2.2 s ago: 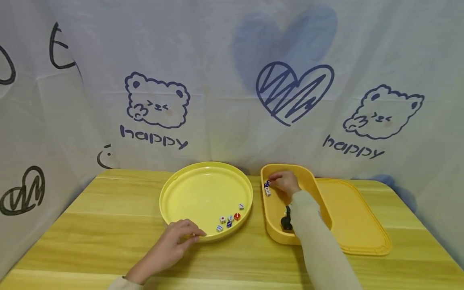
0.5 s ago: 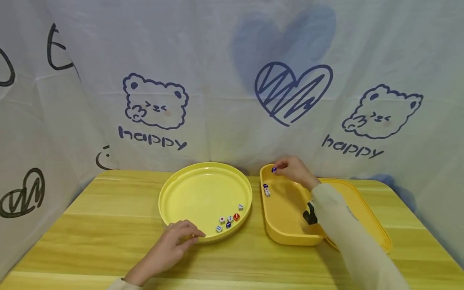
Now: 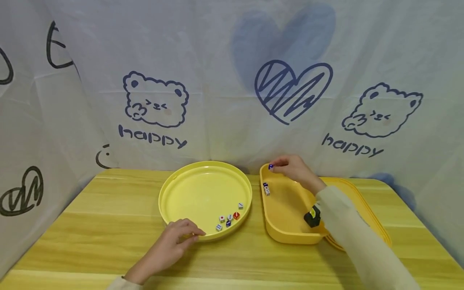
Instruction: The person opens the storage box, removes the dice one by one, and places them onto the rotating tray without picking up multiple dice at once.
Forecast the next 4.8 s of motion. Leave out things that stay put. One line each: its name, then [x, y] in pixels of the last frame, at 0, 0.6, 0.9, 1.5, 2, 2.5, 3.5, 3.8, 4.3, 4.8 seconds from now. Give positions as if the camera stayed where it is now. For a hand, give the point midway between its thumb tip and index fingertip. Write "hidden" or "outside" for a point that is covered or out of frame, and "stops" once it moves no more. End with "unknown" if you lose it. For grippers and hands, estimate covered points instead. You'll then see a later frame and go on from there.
small blue die: [271, 167] [263, 172] [257, 181] [246, 196] [241, 206] [231, 210] [223, 212] [222, 222] stops
right hand: [267, 166] [259, 172] [254, 181] [243, 195] [239, 204] [230, 208] [221, 210] [222, 208] [230, 193] [251, 168]

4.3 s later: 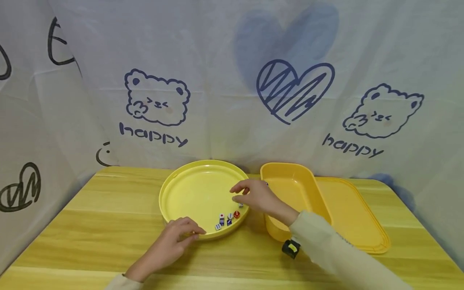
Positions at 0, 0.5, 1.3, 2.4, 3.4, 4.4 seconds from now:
small blue die: [266, 184] [266, 184] [266, 184] [266, 183] [268, 182] [270, 170]
right hand: [231, 192] [252, 167] [263, 168] [265, 182] [264, 180] [265, 170]

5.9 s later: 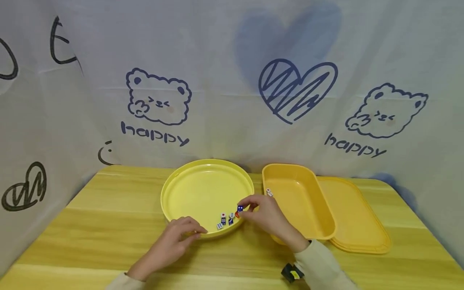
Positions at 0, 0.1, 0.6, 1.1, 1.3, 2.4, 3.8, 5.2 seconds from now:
small blue die: [240, 209] [239, 211] [230, 203] [222, 192] [220, 196] [219, 212] stops
right hand: [236, 207] [235, 208] [228, 203] [220, 193] [219, 196] [225, 177] [269, 189] [268, 186]

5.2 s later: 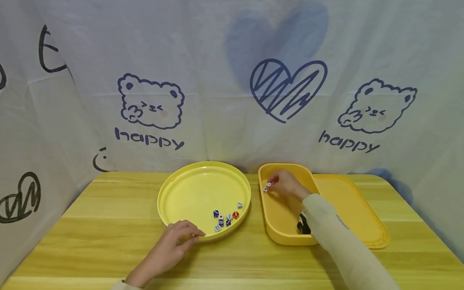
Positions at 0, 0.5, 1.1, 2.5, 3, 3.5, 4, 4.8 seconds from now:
small white die: [268, 185] [271, 175] [261, 179] [231, 210] [227, 212] [226, 214] [224, 223] [224, 223]
right hand: [265, 185] [267, 176] [257, 180] [230, 208] [226, 210] [223, 212] [227, 208] [240, 191]

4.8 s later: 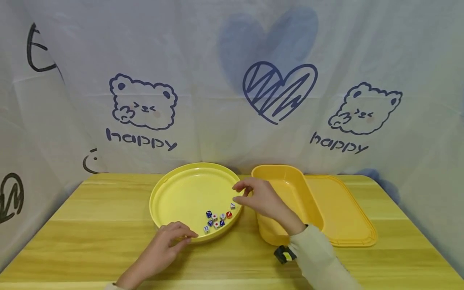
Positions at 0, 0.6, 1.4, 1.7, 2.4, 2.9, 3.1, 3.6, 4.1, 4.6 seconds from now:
small white die: [258, 191] [258, 191] [258, 191] [259, 190] [262, 185] [260, 174] [255, 175] [244, 192] [241, 198] [233, 203]
right hand: [233, 192] [253, 173] [256, 188] [256, 190] [258, 185] [257, 175] [251, 175] [241, 191] [238, 197] [231, 200]

